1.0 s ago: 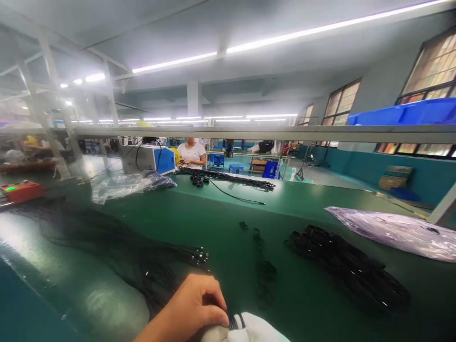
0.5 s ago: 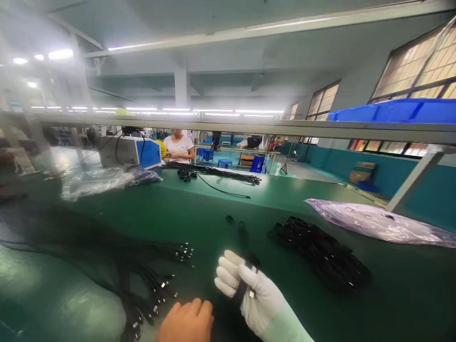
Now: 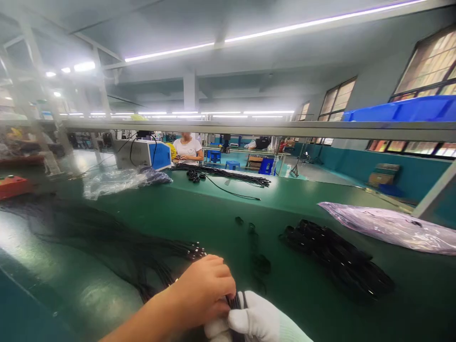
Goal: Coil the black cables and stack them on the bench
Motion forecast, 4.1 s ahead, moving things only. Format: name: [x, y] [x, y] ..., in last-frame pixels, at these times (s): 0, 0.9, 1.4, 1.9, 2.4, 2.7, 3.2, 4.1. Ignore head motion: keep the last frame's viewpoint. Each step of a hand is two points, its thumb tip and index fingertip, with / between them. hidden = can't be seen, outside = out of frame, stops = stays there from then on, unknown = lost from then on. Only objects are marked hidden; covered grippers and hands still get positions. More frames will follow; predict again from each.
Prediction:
black cable: [236, 310] [244, 325] [244, 311] [230, 306] [228, 302] [231, 299] [228, 309] [289, 267]
left hand: [230, 303]/[226, 300] [226, 315]/[236, 318] [232, 295]/[248, 302] [220, 292]/[235, 303] [213, 293]/[233, 298] [216, 295]/[233, 284] [216, 297]/[225, 283] [227, 267]/[231, 267]

